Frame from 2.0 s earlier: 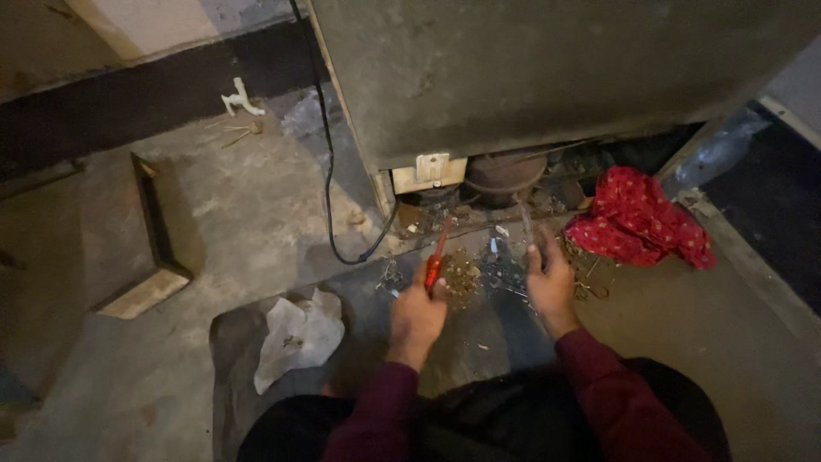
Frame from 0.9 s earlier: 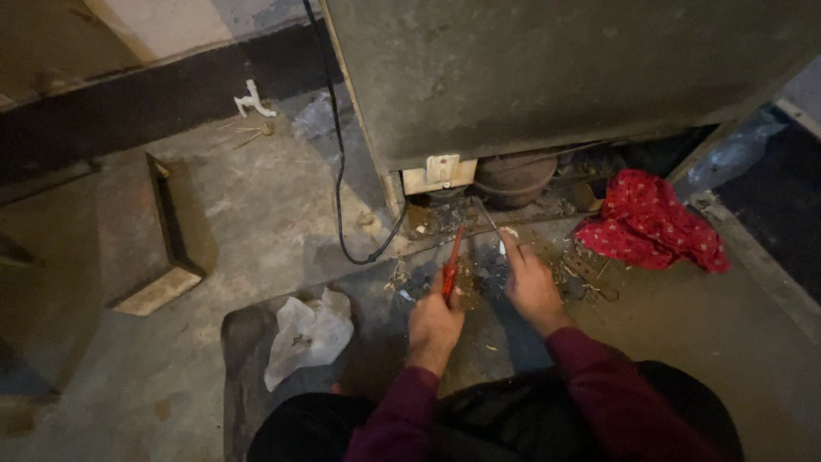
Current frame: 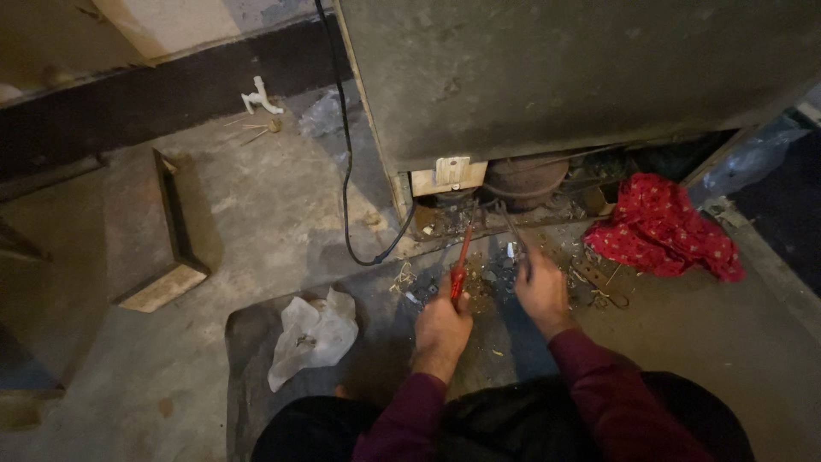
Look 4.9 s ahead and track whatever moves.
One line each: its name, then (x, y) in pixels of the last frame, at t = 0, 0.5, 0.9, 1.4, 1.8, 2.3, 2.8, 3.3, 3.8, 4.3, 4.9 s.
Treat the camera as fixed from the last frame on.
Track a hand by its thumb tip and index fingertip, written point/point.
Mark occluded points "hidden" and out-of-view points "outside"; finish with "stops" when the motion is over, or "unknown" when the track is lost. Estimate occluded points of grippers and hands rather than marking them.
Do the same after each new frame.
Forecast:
flat dark metal scraping tool: (512, 231) (510, 230) (511, 228) (510, 219) (498, 196) (518, 232) (514, 259) (516, 258) (506, 259) (505, 256) (500, 254)
left hand: (464, 296)/(449, 274) (464, 295)/(448, 274) (465, 298)/(447, 274) (462, 299)/(445, 276) (464, 300)/(445, 275) (466, 301)/(450, 277) (453, 303)/(441, 283) (458, 306)/(447, 314) (460, 307)/(443, 288) (464, 303)/(444, 282) (465, 302)/(451, 279)
right hand: (525, 264)/(526, 235) (528, 266)/(522, 233) (517, 256)/(527, 245) (523, 239)/(539, 238) (512, 219)/(528, 220) (518, 238)/(531, 255) (527, 276)/(517, 260) (514, 264)/(510, 276) (512, 269)/(506, 270) (506, 265)/(504, 267) (505, 266)/(504, 270)

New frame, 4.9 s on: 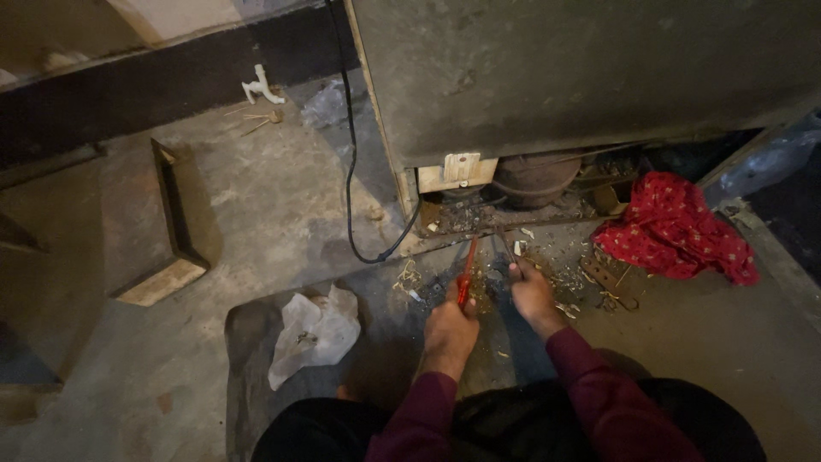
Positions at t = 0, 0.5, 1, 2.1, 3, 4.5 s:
left hand: (471, 301)/(457, 276) (470, 298)/(457, 273) (476, 302)/(461, 275) (478, 294)/(461, 282) (470, 232)/(460, 238) (466, 230)/(460, 239)
right hand: (512, 263)/(510, 267) (512, 265)/(511, 261) (511, 266)/(510, 259) (515, 268)/(518, 269) (516, 279)/(516, 268) (511, 267)/(511, 259)

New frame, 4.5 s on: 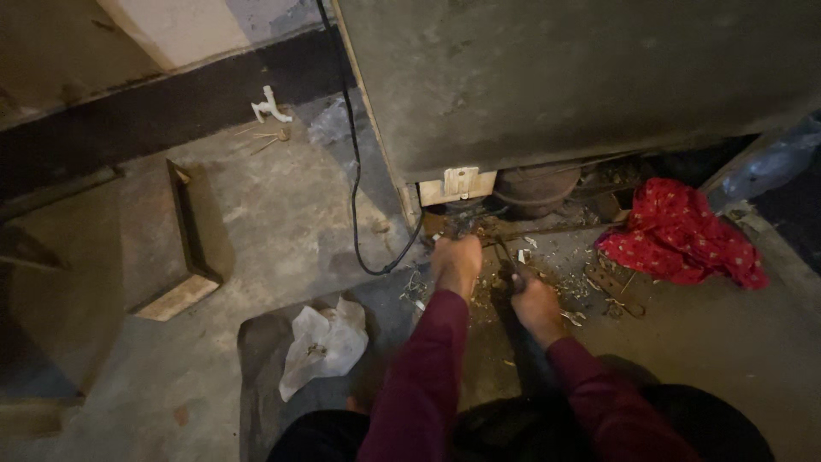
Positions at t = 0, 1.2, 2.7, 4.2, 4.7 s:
flat dark metal scraping tool: (508, 263) (505, 258) (500, 243) (507, 237) (500, 243)
left hand: (468, 243)/(463, 252) (478, 231)/(474, 238) (473, 234)/(463, 245) (472, 233)/(460, 245) (463, 233)/(455, 236)
right hand: (515, 279)/(516, 270) (513, 277)/(521, 286) (512, 251)/(500, 256) (518, 242)/(519, 250) (508, 248)/(508, 264)

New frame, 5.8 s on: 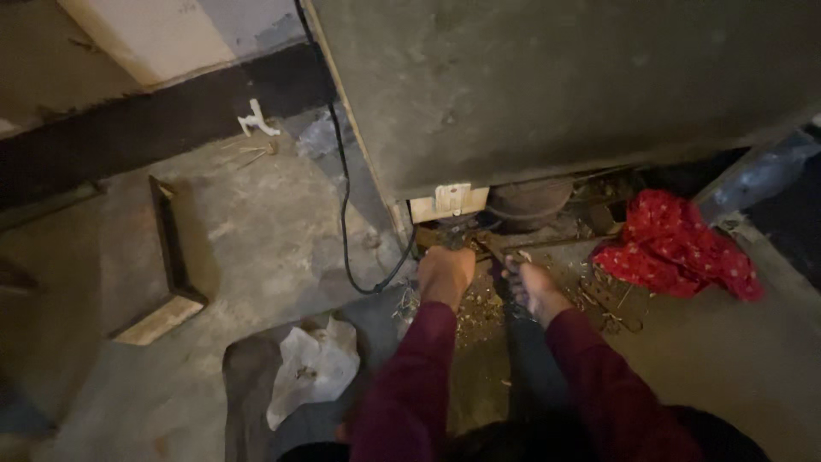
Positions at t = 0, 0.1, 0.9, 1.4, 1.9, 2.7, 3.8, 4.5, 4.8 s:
red-handled screwdriver: hidden hidden hidden hidden (462, 250) (457, 337) (475, 338) (457, 303) (463, 308)
flat dark metal scraping tool: (496, 253) (494, 248) (490, 255) (499, 267) (526, 300) (533, 311) (530, 308) (515, 268) (522, 282)
left hand: (459, 248)/(449, 255) (458, 250)/(444, 258) (459, 254)/(450, 262) (459, 256)/(451, 260) (463, 253)/(451, 258) (456, 366)/(447, 331) (474, 371)/(465, 342) (460, 333)/(447, 308) (467, 335)/(455, 309)
right hand: (507, 255)/(505, 266) (505, 254)/(505, 270) (498, 269)/(491, 269) (509, 266)/(508, 287) (536, 299)/(532, 308) (530, 319)/(534, 305) (522, 314)/(524, 304) (520, 287)/(518, 275) (524, 282)/(525, 277)

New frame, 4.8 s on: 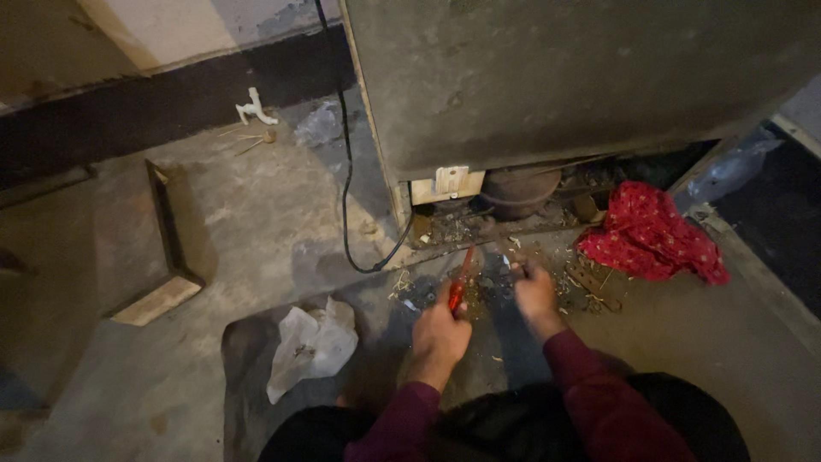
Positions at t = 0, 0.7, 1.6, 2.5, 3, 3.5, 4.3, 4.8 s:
red-handled screwdriver: (459, 282) (460, 278) (435, 296) (420, 299) (439, 308) (450, 306) (470, 293) (458, 308)
flat dark metal scraping tool: (513, 261) (510, 257) (506, 285) (490, 291) (486, 300) stops
black power cord with white plug: (350, 164) (350, 164) (350, 164) (350, 164) (350, 164) (350, 164) (352, 163) (288, 225)
left hand: (463, 306)/(451, 284) (464, 305)/(446, 277) (448, 333)/(424, 306) (436, 330)/(408, 309) (451, 333)/(432, 312) (464, 336)/(447, 319) (367, 279)/(353, 242) (399, 299)/(391, 298)
right hand: (514, 262)/(515, 258) (515, 266)/(516, 255) (509, 287)/(510, 274) (498, 294)/(498, 283) (494, 305)/(495, 297) (459, 316)/(448, 319) (473, 326)/(477, 318) (464, 338)/(471, 326)

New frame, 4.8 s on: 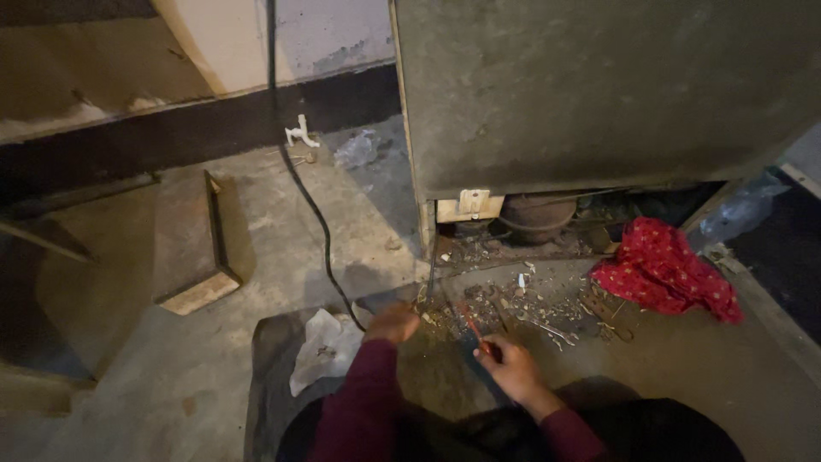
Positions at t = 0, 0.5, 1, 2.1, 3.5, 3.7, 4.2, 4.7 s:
red-handled screwdriver: (473, 326) (475, 319) (481, 316) (473, 329) (548, 339) (595, 331) (574, 324) (498, 305)
black power cord with white plug: (326, 237) (311, 252) (362, 259) (365, 303) (461, 297) (482, 282) (476, 289) (522, 337)
left hand: (418, 314)/(411, 313) (423, 314)/(413, 317) (440, 305)/(459, 322) (404, 327)/(394, 324) (454, 337)/(459, 306) (457, 322)/(441, 296) (475, 293)/(472, 284) (602, 380)/(612, 378)
right hand: (478, 355)/(485, 344) (478, 348)/(486, 338) (484, 344)/(492, 335) (477, 358)/(485, 348) (554, 323)/(545, 323) (608, 316)/(598, 318) (623, 300)/(578, 296) (492, 332)/(492, 315)

